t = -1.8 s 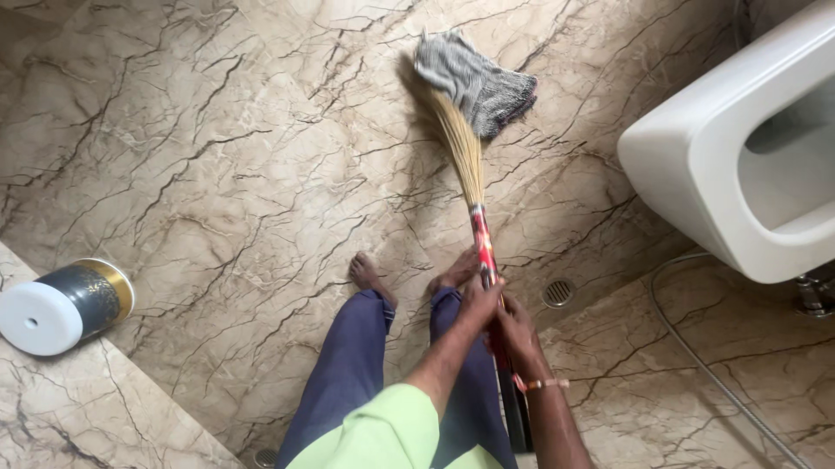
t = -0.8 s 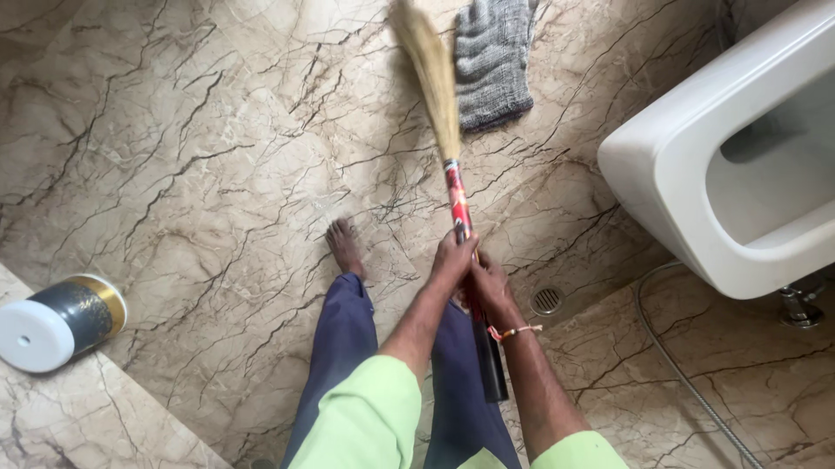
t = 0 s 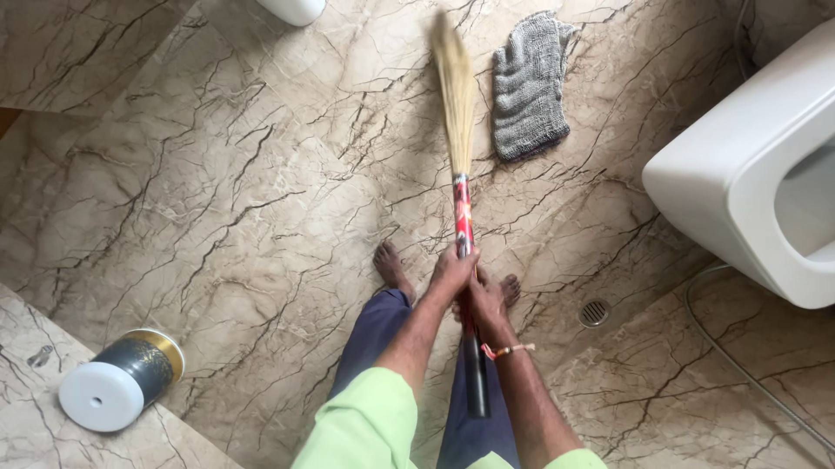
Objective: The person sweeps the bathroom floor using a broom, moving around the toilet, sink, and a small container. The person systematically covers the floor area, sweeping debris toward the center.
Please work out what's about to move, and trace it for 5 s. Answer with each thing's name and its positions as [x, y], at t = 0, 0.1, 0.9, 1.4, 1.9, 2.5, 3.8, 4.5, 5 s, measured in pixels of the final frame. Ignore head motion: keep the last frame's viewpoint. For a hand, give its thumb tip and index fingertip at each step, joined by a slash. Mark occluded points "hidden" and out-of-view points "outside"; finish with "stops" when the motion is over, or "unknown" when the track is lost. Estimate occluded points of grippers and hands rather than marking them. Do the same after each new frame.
grass broom with red and black handle: [462, 208] [453, 187] [486, 151] [480, 134] [461, 120] [477, 90] [435, 122] [462, 187] [460, 157]
grey floor cloth: [530, 89] [530, 89] [530, 89] [530, 89] [530, 89] [530, 89] [536, 52] outside outside
left hand: [476, 252]/[466, 249] [466, 235]/[460, 234] [492, 202]/[480, 200] [493, 181]/[483, 184] [481, 168]/[470, 172] [452, 144]/[448, 126] [406, 152]/[402, 137] [422, 216]/[427, 202] [429, 193]/[427, 184]
right hand: [466, 270]/[462, 270] [453, 253]/[451, 251] [486, 218]/[478, 221] [491, 188]/[482, 195] [476, 178]/[469, 182] [433, 155]/[425, 156] [392, 154]/[382, 151] [405, 217]/[402, 208] [416, 197]/[408, 192]

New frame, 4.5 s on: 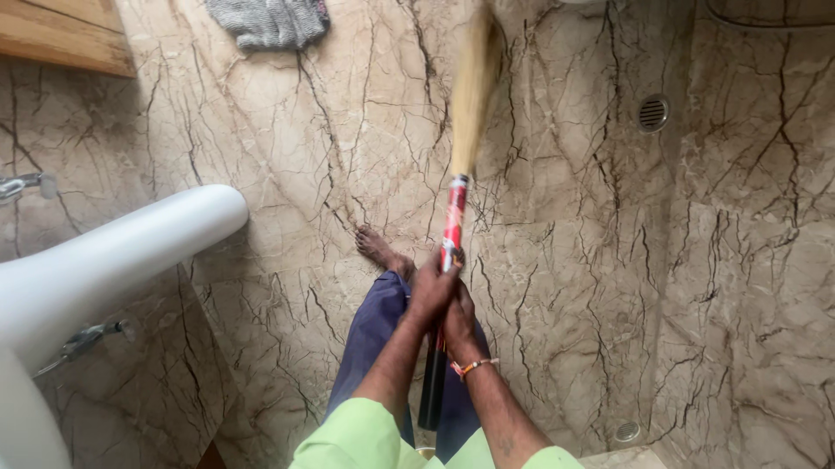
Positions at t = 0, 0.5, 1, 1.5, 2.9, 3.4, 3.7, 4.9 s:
grass broom with red and black handle: [455, 211] [429, 189] [529, 220] [503, 188] [534, 108] [554, 112] [607, 149] [717, 71]
left hand: [458, 263]/[449, 245] [442, 237]/[433, 228] [519, 265]/[504, 244] [512, 242]/[494, 226] [524, 155]/[514, 140] [556, 171]/[544, 143] [594, 190]/[591, 159] [691, 133]/[676, 123]
right hand: [450, 279]/[440, 270] [439, 252]/[429, 250] [513, 278]/[499, 271] [509, 258]/[497, 250] [518, 160]/[504, 161] [541, 184]/[529, 182] [578, 206]/[563, 202] [715, 131]/[689, 134]

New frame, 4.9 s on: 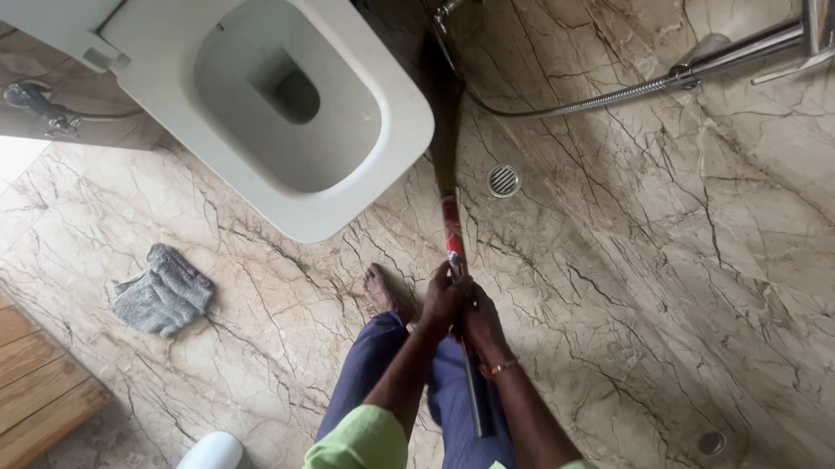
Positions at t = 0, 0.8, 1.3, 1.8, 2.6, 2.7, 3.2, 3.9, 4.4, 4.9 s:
grass broom with red and black handle: [451, 224] [467, 152] [470, 101] [499, 152] [488, 165] [489, 174] [446, 126] [455, 128] [487, 173] [479, 204]
left hand: [465, 279]/[459, 265] [505, 197]/[484, 184] [514, 149]/[488, 144] [535, 195]/[519, 193] [518, 209]/[518, 201] [520, 215]/[525, 210] [480, 162]/[486, 163] [500, 171]/[503, 173] [529, 216]/[532, 213] [523, 235]/[526, 241]
right hand: [464, 289]/[454, 293] [507, 199]/[497, 199] [508, 152]/[500, 165] [542, 193]/[530, 201] [525, 207]/[519, 216] [532, 220]/[525, 222] [489, 168]/[481, 171] [512, 181]/[502, 176] [542, 226]/[532, 213] [532, 254]/[524, 248]

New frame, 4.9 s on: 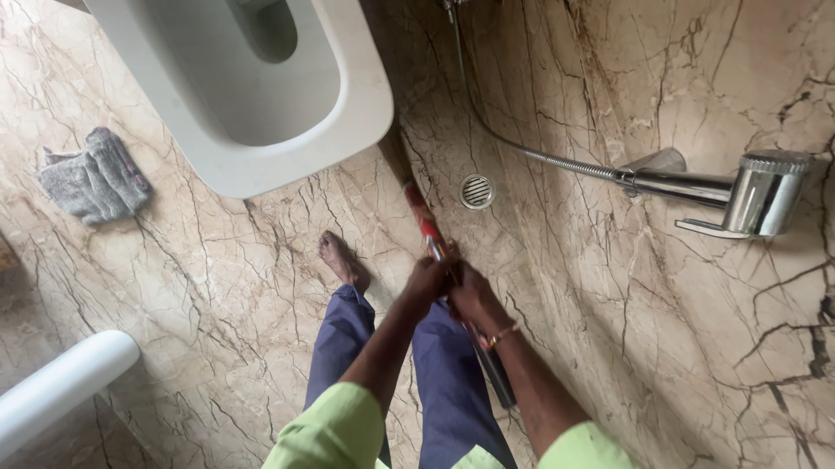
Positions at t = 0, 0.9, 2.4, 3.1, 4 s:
grass broom with red and black handle: [421, 212] [343, 249] [238, 213] [200, 221] [163, 262]
left hand: [453, 258]/[457, 263] [372, 297]/[370, 301] [263, 270]/[272, 258] [231, 276]/[241, 267] [181, 318]/[196, 306]
right hand: [449, 282]/[446, 272] [366, 318]/[367, 309] [274, 275]/[275, 274] [240, 283]/[242, 284] [185, 324]/[197, 320]

